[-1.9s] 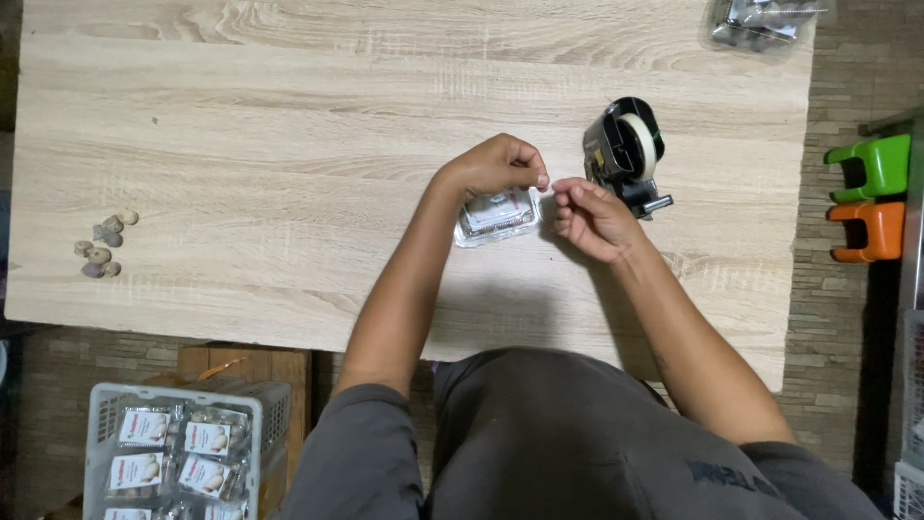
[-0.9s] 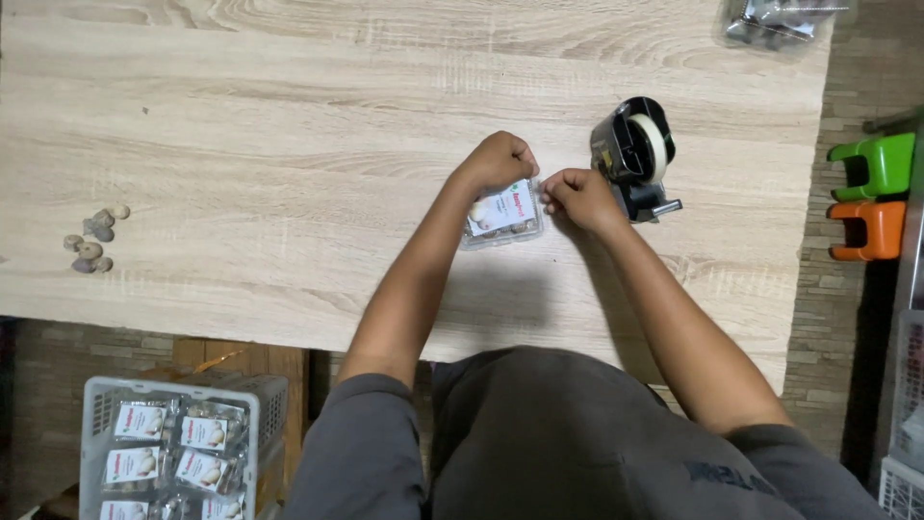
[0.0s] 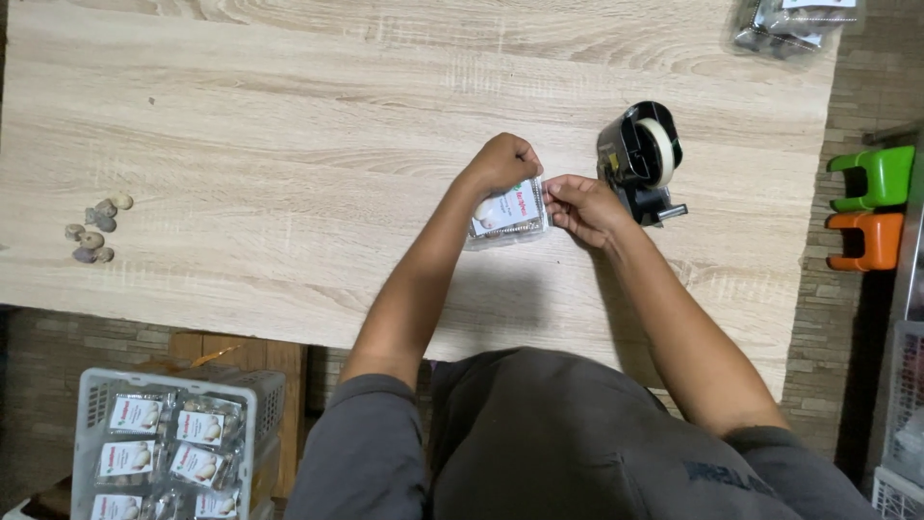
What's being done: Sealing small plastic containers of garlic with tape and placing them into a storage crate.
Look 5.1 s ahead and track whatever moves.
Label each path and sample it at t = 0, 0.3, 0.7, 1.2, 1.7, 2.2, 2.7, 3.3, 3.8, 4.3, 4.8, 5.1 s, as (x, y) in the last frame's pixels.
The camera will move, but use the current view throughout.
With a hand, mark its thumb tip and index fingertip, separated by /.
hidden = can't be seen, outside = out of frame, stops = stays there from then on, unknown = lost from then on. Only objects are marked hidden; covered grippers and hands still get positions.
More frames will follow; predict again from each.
strip of clear tape: hidden hidden hidden hidden hidden hidden (648, 228) (626, 224) (624, 230) (615, 224) (595, 238) (570, 254)
left hand: (536, 172)/(538, 174) (537, 172)/(540, 173) (536, 171)/(542, 175) (579, 173)/(585, 165) (654, 230)/(650, 207) (652, 231)/(653, 210) (643, 230)/(645, 210) (629, 225)/(626, 235) (629, 232)/(607, 237) (605, 218)/(606, 222) (575, 222)/(580, 226) (461, 234)/(447, 224)
right hand: (552, 188)/(544, 187) (543, 185)/(542, 187) (543, 190)/(543, 197) (696, 179)/(691, 176) (680, 194)/(674, 204) (671, 222)/(661, 230) (654, 224)/(647, 227) (627, 254)/(624, 223) (612, 273)/(614, 224) (633, 251)/(626, 219) (614, 240)/(609, 237) (589, 254)/(586, 254)

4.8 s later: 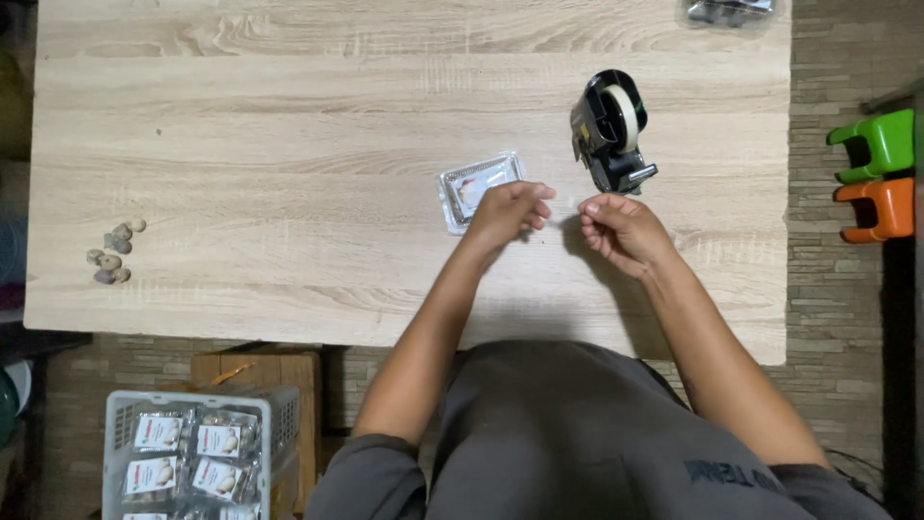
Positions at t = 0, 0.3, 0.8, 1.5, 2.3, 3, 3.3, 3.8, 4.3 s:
clear plastic garlic container with label: (479, 191) (479, 191) (494, 188) (493, 189) (495, 190) (498, 152) stops
strip of clear tape: (570, 209) (550, 229) (518, 227) (511, 223) (511, 216) hidden hidden hidden hidden
left hand: (542, 190)/(550, 196) (445, 221)/(431, 214) (492, 230)/(490, 233) (496, 237)/(492, 238) (496, 238)/(491, 240) (511, 197)/(518, 196) (571, 206)/(575, 203) (625, 186)/(620, 171) (626, 185)/(623, 170)
right hand: (589, 208)/(584, 207) (568, 227)/(565, 228) (528, 229)/(522, 230) (536, 211)/(516, 219) (512, 214)/(515, 219) (636, 141)/(631, 145) (633, 149)/(630, 159) (654, 142)/(644, 157) (644, 174)/(630, 186)

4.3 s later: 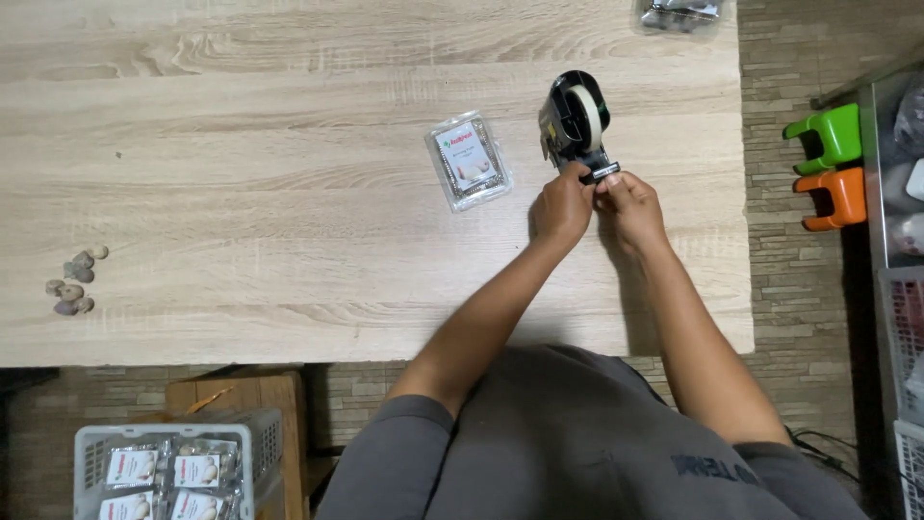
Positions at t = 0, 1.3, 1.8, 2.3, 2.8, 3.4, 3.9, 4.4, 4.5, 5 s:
clear plastic garlic container with label: (469, 160) (469, 160) (469, 160) (469, 160) (480, 172) (486, 169) (489, 174) stops
strip of clear tape: hidden (555, 195) (529, 205) (513, 217) (509, 211) (520, 217) (519, 207) (513, 205) stops
left hand: (591, 188)/(587, 174) (545, 194)/(552, 208) (524, 201)/(532, 205) (464, 208)/(463, 208) (491, 217)/(494, 219) (494, 209)/(497, 213) (499, 216)/(503, 221) stops
right hand: (608, 176)/(596, 188) (557, 242)/(563, 182) (552, 205)/(533, 198) (526, 211)/(522, 215) (517, 203)/(512, 208) (531, 212)/(525, 219) (527, 200)/(520, 208) (523, 212)/(516, 202) (521, 206)/(516, 201) (512, 200)/(515, 204)

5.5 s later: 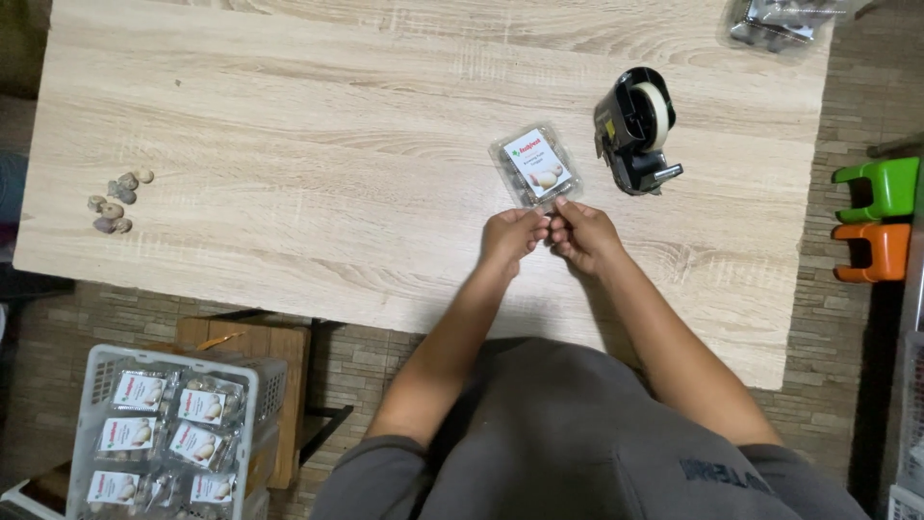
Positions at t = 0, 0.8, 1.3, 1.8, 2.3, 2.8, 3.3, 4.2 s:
clear plastic garlic container with label: (536, 165) (519, 170) stops
strip of clear tape: hidden hidden hidden hidden (626, 206) (608, 197) (588, 220) (550, 184)
left hand: (541, 212)/(541, 217) (540, 259)/(540, 263) (650, 198)/(650, 182) (652, 200)/(651, 182) (640, 188)/(621, 199) (599, 190)/(607, 194) (562, 209)/(567, 223) (538, 212)/(538, 216)
right hand: (557, 200)/(553, 210) (668, 153)/(661, 158) (670, 167)/(665, 174) (665, 198)/(657, 202) (622, 226)/(624, 199) (628, 214)/(610, 197) (606, 211)/(604, 211) (552, 184)/(550, 192)

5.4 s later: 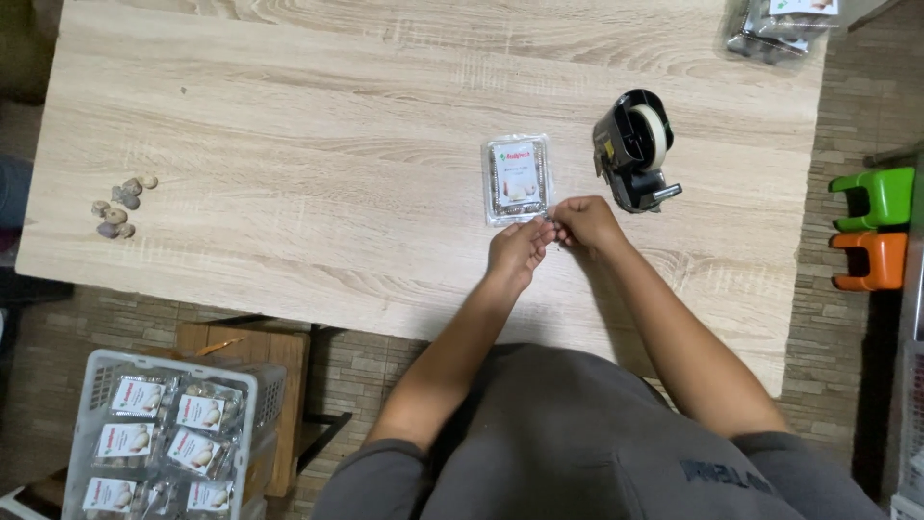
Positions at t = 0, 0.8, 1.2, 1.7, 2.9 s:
clear plastic garlic container with label: (518, 179) (528, 148) stops
strip of clear tape: hidden hidden hidden (649, 216) (583, 224)
left hand: (540, 218)/(540, 223) (651, 207)/(647, 192) (657, 208)/(645, 194) (650, 209)/(644, 195) (576, 211)/(575, 222)
right hand: (551, 213)/(549, 219) (661, 172)/(657, 180) (676, 202)/(666, 211) (664, 211)/(657, 219) (595, 227)/(591, 227)

